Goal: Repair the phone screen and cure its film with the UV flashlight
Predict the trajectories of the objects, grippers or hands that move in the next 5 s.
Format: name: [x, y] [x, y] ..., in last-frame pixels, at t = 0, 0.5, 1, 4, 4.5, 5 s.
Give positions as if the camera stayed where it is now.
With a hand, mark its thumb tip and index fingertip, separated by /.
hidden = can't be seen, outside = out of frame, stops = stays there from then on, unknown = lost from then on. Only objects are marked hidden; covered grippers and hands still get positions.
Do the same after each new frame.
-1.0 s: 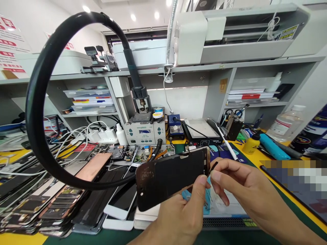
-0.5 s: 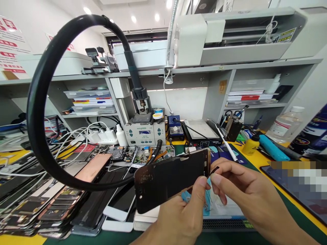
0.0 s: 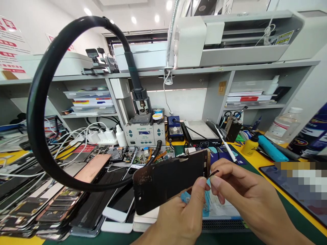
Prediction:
black phone screen panel: [171, 180] [171, 181] [170, 182] hidden [184, 202] [167, 179]
thin black adhesive strip: [214, 173] [215, 173] [218, 173] [217, 181] hidden hidden
right hand: [213, 175]/[214, 184] [213, 176]/[215, 185] [216, 175]/[217, 181] [216, 180]/[218, 187] [220, 189]/[221, 195] [220, 175]/[223, 185]

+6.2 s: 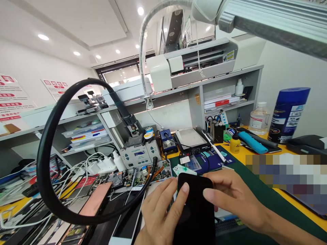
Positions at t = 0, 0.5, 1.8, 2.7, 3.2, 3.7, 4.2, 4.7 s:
black phone screen panel: [196, 211] [198, 170] [192, 207] [195, 217] [196, 213] [191, 211] [193, 209] [194, 206]
thin black adhesive strip: hidden hidden [203, 201] [206, 211] [204, 200] [207, 199] stops
left hand: [177, 212]/[186, 188] [183, 188]/[177, 165] outside/[191, 189] outside/[202, 195] outside/[198, 186] [187, 243]/[187, 184] [188, 243]/[194, 187] [188, 236]/[197, 185]
right hand: [203, 189]/[211, 207] [207, 174]/[217, 189] [212, 191]/[206, 192] [217, 199]/[212, 203] [208, 190]/[216, 207] [208, 192]/[212, 202] [205, 189]/[215, 200] [207, 191]/[215, 200]

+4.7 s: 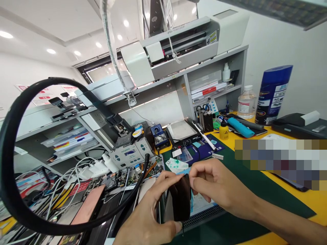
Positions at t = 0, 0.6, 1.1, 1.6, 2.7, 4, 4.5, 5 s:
black phone screen panel: [180, 200] [180, 202] [178, 206] [177, 206] [173, 209] [173, 210] [172, 208] [172, 207]
left hand: [176, 230]/[183, 179] [176, 235]/[181, 181] [173, 242]/[178, 183] outside/[183, 185] outside/[190, 195] [165, 242]/[194, 195] unknown
right hand: [191, 185]/[198, 193] [191, 184]/[198, 194] [190, 188]/[197, 197] [189, 189]/[197, 199] [187, 188]/[194, 200] [186, 189]/[195, 197] [184, 185]/[194, 197] [185, 180]/[192, 194]

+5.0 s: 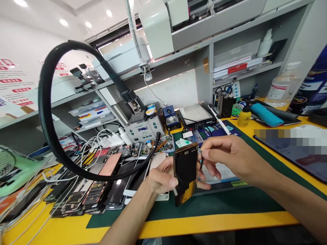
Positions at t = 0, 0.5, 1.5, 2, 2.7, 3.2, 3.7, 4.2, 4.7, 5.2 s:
black phone screen panel: [185, 173] [175, 162] [178, 169] [178, 170] [166, 166] [163, 163] [173, 163] [171, 162] [176, 168] [174, 168]
thin black adhesive strip: [201, 161] [198, 154] hidden hidden [193, 145] [190, 146] [192, 145] [190, 148] [195, 153] [194, 154]
left hand: [175, 183]/[197, 167] [169, 163]/[185, 142] [174, 180]/[194, 156] [174, 181]/[194, 156] [153, 164]/[185, 151] [152, 160]/[180, 147] [168, 165]/[184, 148] [168, 163]/[184, 149] [177, 170]/[193, 154] [175, 168]/[191, 154]
right hand: [201, 153]/[207, 165] [199, 148]/[204, 159] [201, 146]/[196, 153] [194, 145]/[199, 156] [200, 151]/[190, 140] [196, 149]/[194, 152] [195, 143]/[194, 153] [194, 144]/[190, 151] [196, 153]/[199, 160] [197, 157]/[198, 162]

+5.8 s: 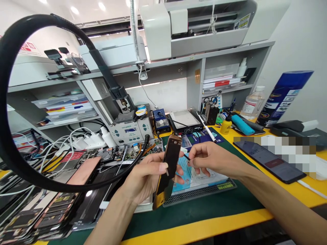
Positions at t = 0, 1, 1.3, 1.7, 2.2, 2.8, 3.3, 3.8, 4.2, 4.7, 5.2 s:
black phone screen panel: [168, 170] [157, 168] [157, 169] [158, 173] [158, 172] [159, 177] [174, 162] [181, 166] [181, 167] stops
thin black adhesive strip: [186, 157] [195, 153] [202, 148] [207, 149] [205, 148] hidden hidden hidden hidden hidden hidden
left hand: [168, 169]/[182, 158] [158, 167]/[175, 157] [156, 167]/[176, 157] [156, 166]/[175, 156] [154, 164]/[172, 157] [152, 175]/[176, 154] [177, 174]/[175, 144] [178, 176]/[178, 147] [180, 177]/[180, 147] stops
right hand: [190, 163]/[192, 165] [193, 152]/[194, 153] [201, 149]/[202, 149] [206, 150]/[207, 151] [207, 149]/[208, 150] [200, 131]/[200, 134] [186, 140]/[176, 139] [192, 147]/[182, 145] [192, 149]/[183, 147] [195, 149]/[185, 147] [197, 151]/[185, 146]

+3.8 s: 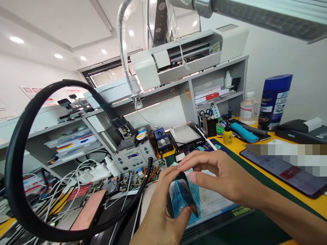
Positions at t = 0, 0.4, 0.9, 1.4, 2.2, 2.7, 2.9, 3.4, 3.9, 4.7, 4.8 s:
black phone screen panel: [182, 195] [183, 196] [184, 197] [185, 198] [185, 197] [188, 192] [187, 191] [186, 192] [185, 195] [185, 182] [185, 180]
left hand: [185, 206]/[179, 172] [186, 206]/[181, 172] [188, 208]/[184, 172] [186, 207]/[183, 172] [183, 207]/[184, 172] [185, 206]/[183, 171] [186, 205]/[183, 170] [185, 206]/[178, 167] [182, 208]/[182, 170] [191, 201]/[183, 157] [191, 198]/[183, 156]
right hand: [188, 175]/[179, 173] [189, 177]/[180, 175] [192, 176]/[182, 175] [194, 178]/[182, 174] [196, 179]/[182, 175] [192, 174]/[183, 174] [189, 173]/[182, 170] [188, 175]/[184, 167] [184, 177]/[184, 170] [182, 164]/[184, 160] [181, 162]/[184, 157]

